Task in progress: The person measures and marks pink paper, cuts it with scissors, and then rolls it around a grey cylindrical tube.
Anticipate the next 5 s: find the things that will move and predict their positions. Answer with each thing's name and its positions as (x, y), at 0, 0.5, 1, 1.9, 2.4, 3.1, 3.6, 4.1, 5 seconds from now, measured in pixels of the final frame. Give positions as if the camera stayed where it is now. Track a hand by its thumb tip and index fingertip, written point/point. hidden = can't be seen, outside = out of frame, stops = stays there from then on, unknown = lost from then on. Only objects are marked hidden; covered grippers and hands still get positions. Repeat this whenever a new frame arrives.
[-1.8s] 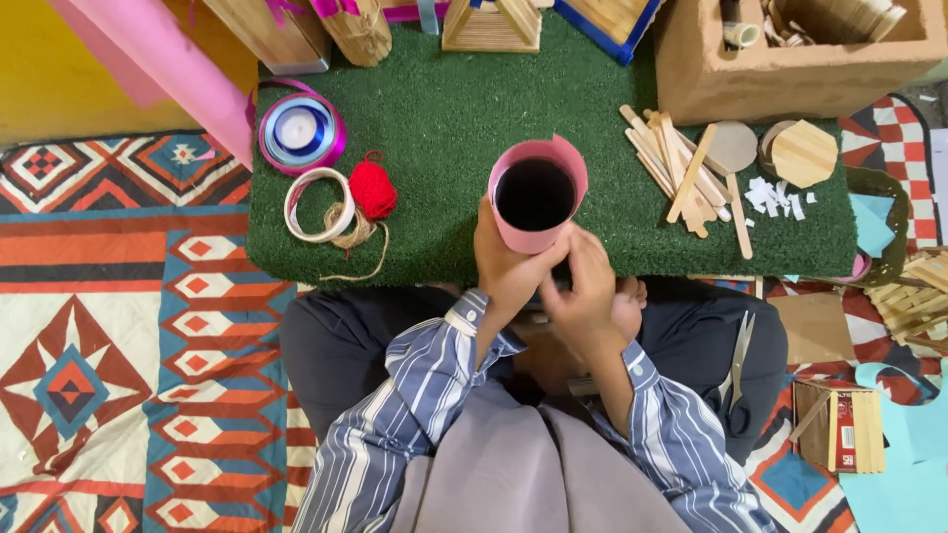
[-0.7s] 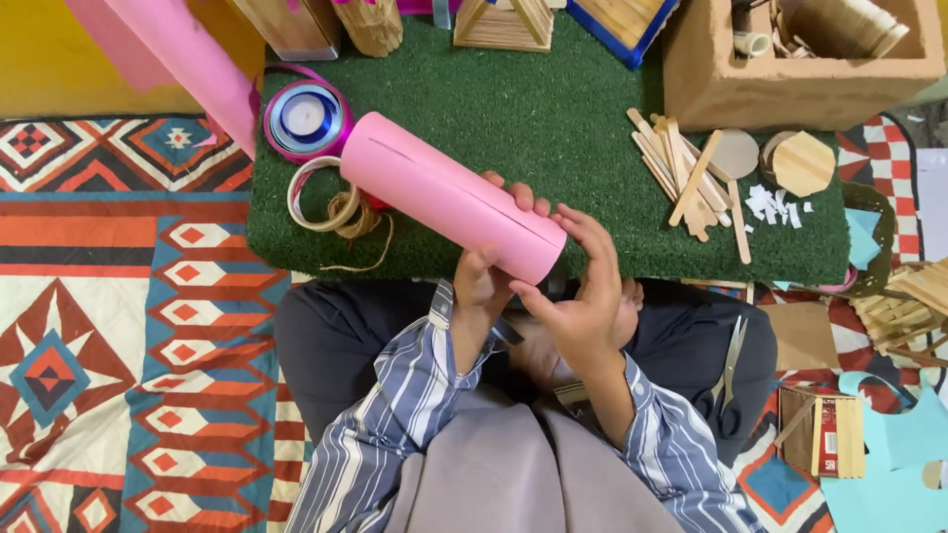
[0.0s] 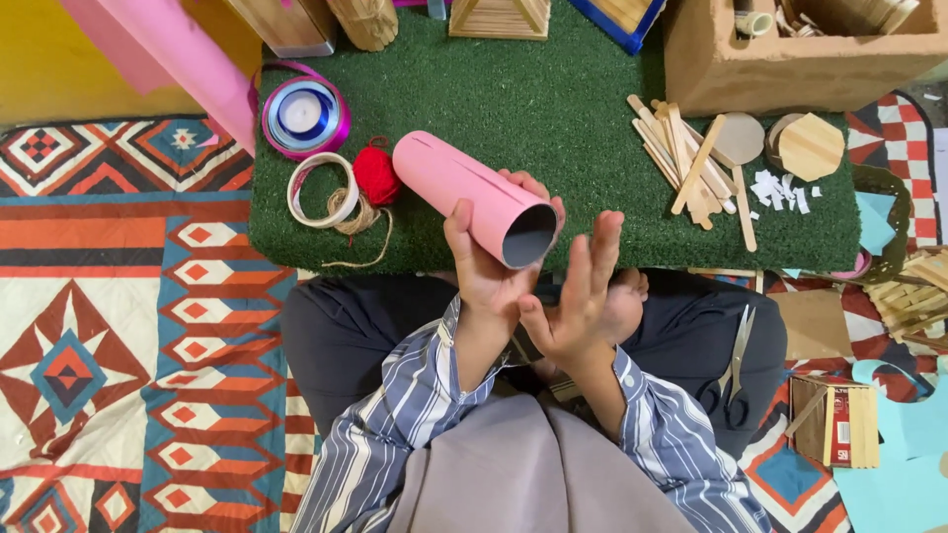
grey tube wrapped in pink paper: (474, 198) (470, 196) (416, 209) (443, 209) (517, 192) (518, 200) (496, 202) (510, 206) (467, 196)
wooden popsicle-stick disc: (812, 147) (812, 147) (812, 147) (825, 147) (659, 257) (593, 259) (606, 281) (677, 255) (820, 135)
left hand: (458, 205)/(498, 172) (456, 209)/(498, 174) (477, 274)/(466, 188) (455, 263)/(485, 191) (504, 193)/(540, 171) (504, 205)/(544, 184) (499, 235)/(535, 183) (493, 213)/(533, 179) (461, 207)/(492, 174)
right hand: (514, 299)/(572, 234) (511, 326)/(506, 286) (512, 353)/(571, 286) (792, 181)/(849, 145) (628, 300)/(683, 251) (564, 289)/(605, 245) (569, 306)/(599, 270) (618, 291)/(651, 266) (785, 169)/(822, 144)

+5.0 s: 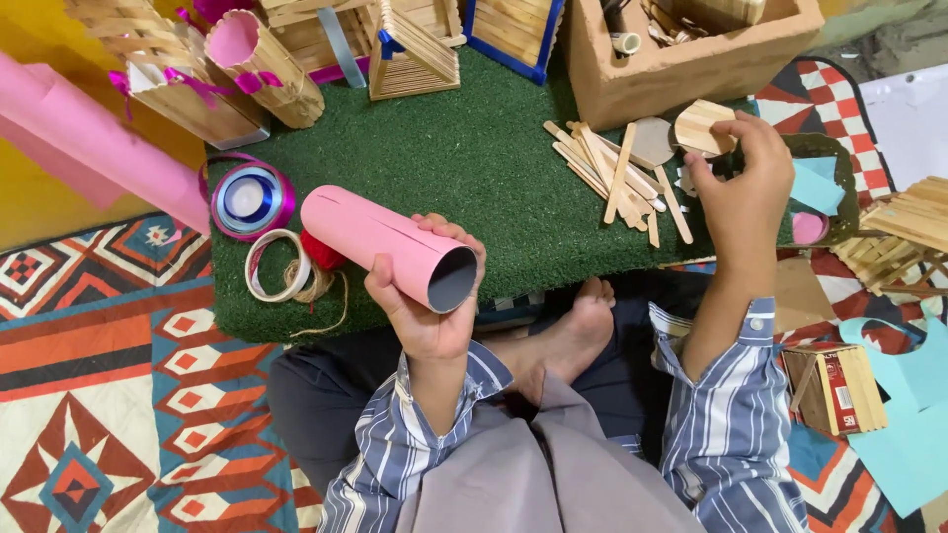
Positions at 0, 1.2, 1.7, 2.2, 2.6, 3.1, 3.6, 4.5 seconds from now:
grey tube wrapped in pink paper: (390, 247) (419, 248) (425, 246) (423, 249) (416, 254) (429, 251) (422, 247) (350, 267)
wooden popsicle-stick disc: (705, 127) (461, 284) (467, 286) (474, 290) (477, 294) (468, 295) (470, 293) (741, 154)
left hand: (384, 260)/(411, 223) (409, 254)/(441, 228) (412, 251)/(448, 226) (412, 256)/(447, 228) (411, 265)/(442, 232) (414, 259)/(454, 233) (407, 258)/(447, 231) (364, 287)/(386, 245)
right hand: (694, 160)/(717, 132) (468, 310)/(474, 279) (471, 311)/(479, 281) (474, 317)/(483, 287) (477, 320)/(486, 290) (468, 324)/(489, 275) (473, 317)/(454, 283) (722, 183)/(757, 142)

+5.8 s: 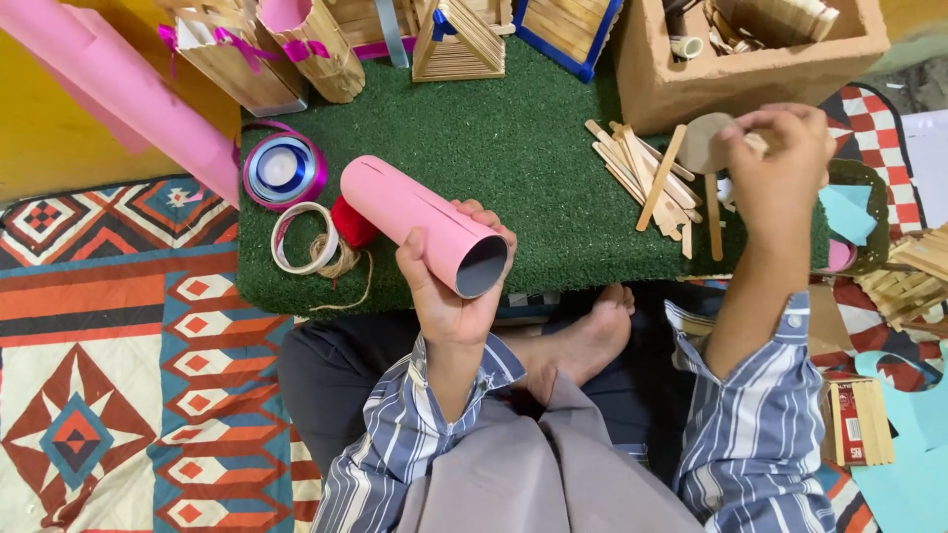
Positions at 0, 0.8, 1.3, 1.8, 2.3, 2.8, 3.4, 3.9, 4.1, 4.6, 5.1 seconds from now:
grey tube wrapped in pink paper: (424, 225) (420, 236) (459, 232) (461, 232) (420, 238) (359, 242) (388, 220) (382, 213) (383, 214) (376, 209) (495, 206)
wooden popsicle-stick disc: hidden (767, 151) (767, 151) (767, 151) (767, 151) (767, 151) (798, 130) (685, 157) stops
greyish cardboard circle: (707, 144) (517, 270) (510, 285) (512, 289) (528, 291) (690, 174) (713, 156) stops
brown cardboard circle: (761, 135) (761, 135) (761, 135) (761, 135) (761, 135) (761, 135) (761, 135) (761, 135) (772, 130) (821, 112) (623, 213)
left hand: (417, 234)/(450, 208) (423, 240)/(451, 215) (443, 242)/(485, 219) (451, 241)/(494, 218) (446, 269)/(464, 220) (443, 245)/(395, 201) (458, 236)/(425, 193) (444, 231)/(421, 192) (446, 232)/(423, 193) (438, 223)/(419, 188) (489, 206)/(519, 191)
right hand: (727, 134)/(738, 133) (509, 295)/(523, 277) (501, 313)/(536, 279) (501, 309)/(537, 274) (500, 325)/(534, 276) (692, 183)/(713, 154) (758, 154)/(822, 98) (749, 152)/(788, 132) (745, 161)/(796, 123) (801, 141)/(831, 101) (613, 240)/(634, 246)

